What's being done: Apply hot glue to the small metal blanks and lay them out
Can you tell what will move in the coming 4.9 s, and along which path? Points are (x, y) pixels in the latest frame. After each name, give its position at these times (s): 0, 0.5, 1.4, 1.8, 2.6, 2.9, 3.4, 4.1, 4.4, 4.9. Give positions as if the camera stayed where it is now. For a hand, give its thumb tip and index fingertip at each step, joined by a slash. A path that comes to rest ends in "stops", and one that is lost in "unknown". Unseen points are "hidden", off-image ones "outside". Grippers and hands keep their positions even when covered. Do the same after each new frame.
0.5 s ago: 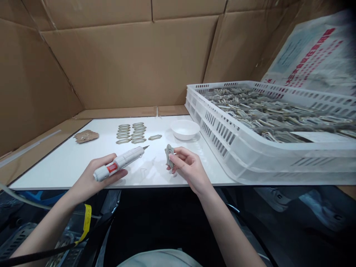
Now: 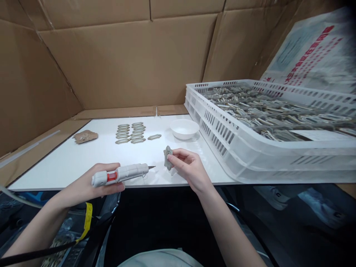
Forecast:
white hot glue gun: (120, 176) (123, 175) (130, 174) (131, 173) stops

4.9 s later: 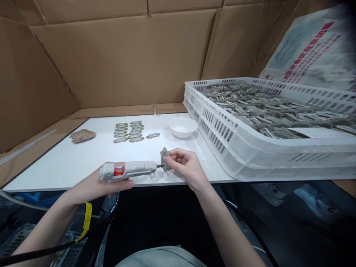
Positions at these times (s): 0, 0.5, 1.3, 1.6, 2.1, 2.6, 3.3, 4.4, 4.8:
white hot glue gun: (127, 171) (121, 173) (103, 164) (95, 161) (97, 160) (98, 160) (97, 160) (128, 166) (140, 167)
small oval metal blank: (165, 159) (164, 159) (144, 117) (140, 114) (157, 124) hidden hidden (158, 121) (158, 121)
small oval metal blank: (153, 135) (153, 135) (153, 135) (153, 135) (153, 135) (153, 135) (133, 119) (168, 152) (168, 152)
left hand: (135, 183)/(118, 189) (127, 187)/(119, 191) unknown
right hand: (162, 158)/(165, 159) (162, 158)/(164, 158) (143, 117)/(145, 116) (142, 116)/(142, 113) (157, 124)/(156, 121) (154, 134)/(151, 131) (133, 120)/(136, 121) (166, 151)/(168, 152) (166, 151)/(168, 153)

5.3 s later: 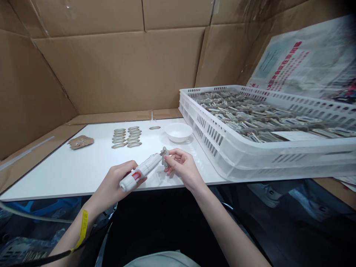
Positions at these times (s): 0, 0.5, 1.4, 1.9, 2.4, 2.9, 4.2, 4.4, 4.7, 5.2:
white hot glue gun: (140, 173) (143, 175) (143, 175) (144, 176) (144, 176) (145, 177) (126, 171) (125, 174) (126, 182) (129, 182)
left hand: (144, 177)/(133, 182) (140, 177)/(132, 182) (139, 177)/(134, 183) (139, 177)/(134, 183) (138, 178)/(134, 183) (136, 178)/(134, 181) (131, 173)/(120, 178) (131, 179)/(120, 184) (132, 187)/(119, 190) (136, 189)/(123, 192)

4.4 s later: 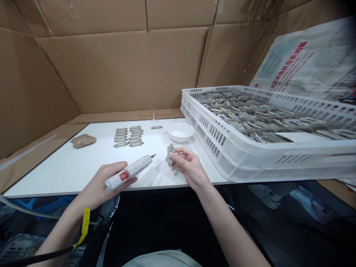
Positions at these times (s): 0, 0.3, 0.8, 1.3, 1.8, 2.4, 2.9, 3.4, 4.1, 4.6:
white hot glue gun: (128, 173) (129, 180) (132, 181) (134, 177) (134, 175) stops
left hand: (134, 178)/(123, 182) (135, 185)/(122, 188) (139, 188)/(126, 190) (141, 184)/(129, 186) (140, 184)/(128, 186) (142, 184)/(130, 185) (143, 182)/(126, 185) (143, 182)/(128, 185) (140, 186)/(129, 187) (140, 186)/(127, 188)
right hand: (169, 153)/(172, 154) (169, 154)/(172, 155) (167, 157)/(169, 157) stops

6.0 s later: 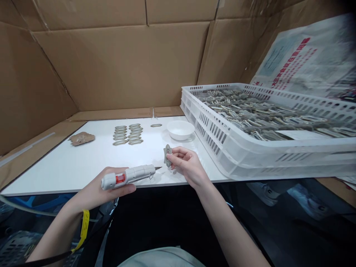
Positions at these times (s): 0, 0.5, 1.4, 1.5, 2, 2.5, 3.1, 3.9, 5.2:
white hot glue gun: (127, 177) (127, 175) (106, 154) (104, 152) stops
small oval metal blank: (167, 155) (168, 155) (163, 154) (158, 151) (154, 128) (149, 127) (157, 128) stops
left hand: (135, 189)/(128, 191) (135, 187)/(125, 191) (118, 158)/(110, 179) (116, 155)/(109, 177) (113, 154)/(122, 162) (114, 155)/(115, 170) (112, 153)/(121, 159) stops
right hand: (166, 156)/(168, 155) (167, 156)/(168, 155) (162, 155)/(164, 154) (157, 151)/(160, 151) (159, 129)/(156, 127) (149, 127)/(146, 126) (137, 144)/(136, 142) (138, 145)/(135, 139) (139, 145)/(137, 142)

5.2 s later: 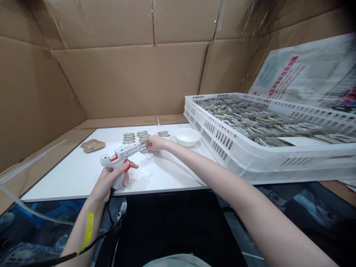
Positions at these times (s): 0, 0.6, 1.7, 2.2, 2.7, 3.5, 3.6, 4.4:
white hot glue gun: (119, 157) (122, 164) (155, 178) stops
small oval metal blank: (146, 149) (160, 151) (181, 158) stops
left hand: (130, 160)/(136, 166) (131, 170)/(134, 179) (155, 179)/(156, 178) (156, 178)/(157, 179) (153, 177)/(152, 184) (152, 177)/(151, 185) stops
right hand: (149, 152)/(147, 149) (160, 153)/(162, 154) (179, 157)/(178, 159) stops

